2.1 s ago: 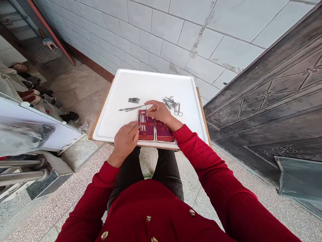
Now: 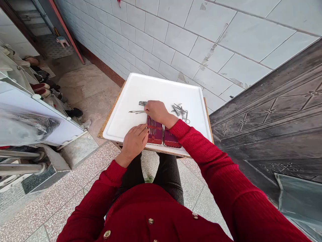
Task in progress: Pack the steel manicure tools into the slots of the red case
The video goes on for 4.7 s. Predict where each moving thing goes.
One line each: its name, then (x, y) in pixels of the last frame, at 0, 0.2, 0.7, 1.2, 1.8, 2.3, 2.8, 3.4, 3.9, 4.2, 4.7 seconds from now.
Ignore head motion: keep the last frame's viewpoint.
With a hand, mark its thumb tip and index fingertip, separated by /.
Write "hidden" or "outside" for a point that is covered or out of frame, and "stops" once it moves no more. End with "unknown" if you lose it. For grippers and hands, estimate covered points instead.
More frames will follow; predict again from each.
flat-tipped steel cuticle pusher: (142, 112) (142, 112) (142, 112) (144, 109) (145, 110) (146, 110) (148, 110) (158, 110) (157, 115) (157, 117) (156, 120)
right hand: (148, 110)/(147, 114) (144, 110)/(144, 115) (146, 108)/(146, 111) (148, 107)/(148, 110) (148, 108)/(148, 111) (149, 109)/(148, 112) (150, 107)/(149, 109) (157, 108)/(158, 104) (156, 114)/(157, 108) (155, 115)/(156, 110) (156, 117)/(155, 113)

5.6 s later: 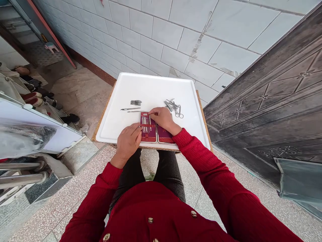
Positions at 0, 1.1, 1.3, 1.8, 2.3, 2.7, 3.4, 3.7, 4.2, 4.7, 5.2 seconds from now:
thin steel manicure stick: (134, 112) (134, 112) (133, 112) (131, 103) (147, 108) (150, 110) (152, 110) (152, 112) (152, 115) (152, 116) (151, 119)
right hand: (151, 115)/(148, 116) (137, 109)/(137, 112) (137, 109)/(136, 110) (134, 106)/(134, 108) (143, 109)/(145, 106) (145, 110)/(149, 110) (147, 107)/(148, 110) (147, 108)/(148, 110) (150, 113)/(149, 108) (149, 112)/(149, 109) (149, 113)/(150, 111)

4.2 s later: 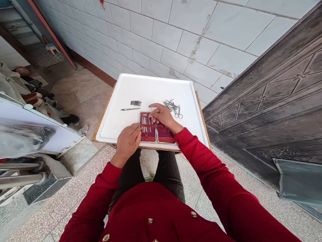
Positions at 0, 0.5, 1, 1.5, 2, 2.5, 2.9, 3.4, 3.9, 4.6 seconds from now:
thin steel manicure stick: (152, 115) (151, 116) (151, 119) (151, 122) (151, 124) stops
long pointed steel file: (130, 109) (130, 109) (130, 109) (130, 109) (130, 109) (130, 109) (130, 109) (130, 110) (136, 103) (154, 114)
right hand: (150, 113)/(149, 108) (149, 112)/(149, 109) (149, 113)/(150, 112) (152, 115)/(148, 116) (153, 114)/(150, 115) (137, 109)/(135, 111) (133, 109)/(133, 110) (133, 108)/(133, 110) (138, 106)/(137, 105) (153, 115)/(152, 104)

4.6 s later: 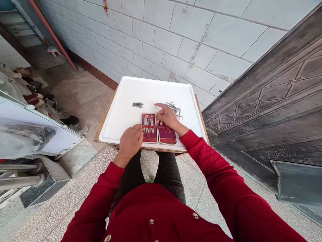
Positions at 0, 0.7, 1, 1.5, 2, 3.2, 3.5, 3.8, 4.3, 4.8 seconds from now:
long pointed steel file: (155, 116) (155, 117) (155, 120) (155, 124) (155, 124) (155, 127) stops
right hand: (154, 117)/(153, 106) (156, 115)/(153, 109) (156, 113)/(152, 111) (157, 115)/(152, 116) (157, 114)/(153, 113) (150, 110)/(147, 111) (140, 105)/(139, 106) (139, 106)/(138, 109) unknown

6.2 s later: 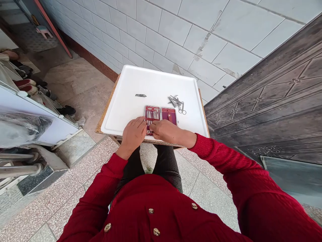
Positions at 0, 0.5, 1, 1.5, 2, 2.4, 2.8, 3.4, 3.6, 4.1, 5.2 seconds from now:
small slanted steel nail clipper: (141, 95) (141, 95) (141, 95) (138, 94) (157, 122) (154, 128) (151, 129) (149, 130) (148, 129) (152, 128) (146, 125)
left hand: (145, 126)/(148, 122) (144, 126)/(149, 122) (145, 127)/(149, 123) (145, 127)/(149, 124) (145, 126)/(149, 123) (145, 126)/(148, 122) (145, 126)/(149, 123) (145, 126)/(148, 122) (144, 126)/(148, 122) (144, 124)/(146, 121) (143, 106)/(144, 104)
right hand: (154, 133)/(152, 133) (151, 132)/(150, 134) (142, 94)/(142, 96) (143, 96)/(142, 95) (163, 123)/(161, 124) (160, 130)/(158, 130) (156, 129)/(156, 131) (149, 130)/(148, 132) (146, 132)/(148, 134) (155, 130)/(152, 125) (175, 119)/(175, 120)

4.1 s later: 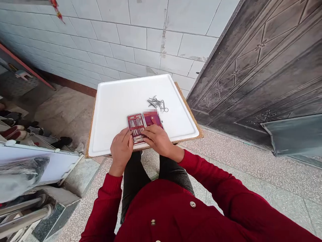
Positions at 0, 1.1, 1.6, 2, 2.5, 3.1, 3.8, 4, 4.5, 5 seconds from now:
small slanted steel nail clipper: (139, 138) (133, 137) stops
left hand: (130, 137)/(133, 132) (124, 119)/(125, 117) (126, 113)/(126, 115) (121, 113)/(123, 114) (121, 114)/(126, 113) (121, 117)/(128, 114) (121, 117)/(127, 116) (122, 117)/(127, 116) (126, 113)/(131, 114) (126, 113)/(131, 113)
right hand: (142, 139)/(138, 134) (160, 121)/(161, 121) (158, 120)/(158, 120) (153, 111)/(157, 114) (154, 105)/(155, 99) (155, 103)/(156, 101) (162, 107)/(162, 108) (163, 108)/(161, 109) (163, 106)/(163, 107) (160, 104)/(160, 105)

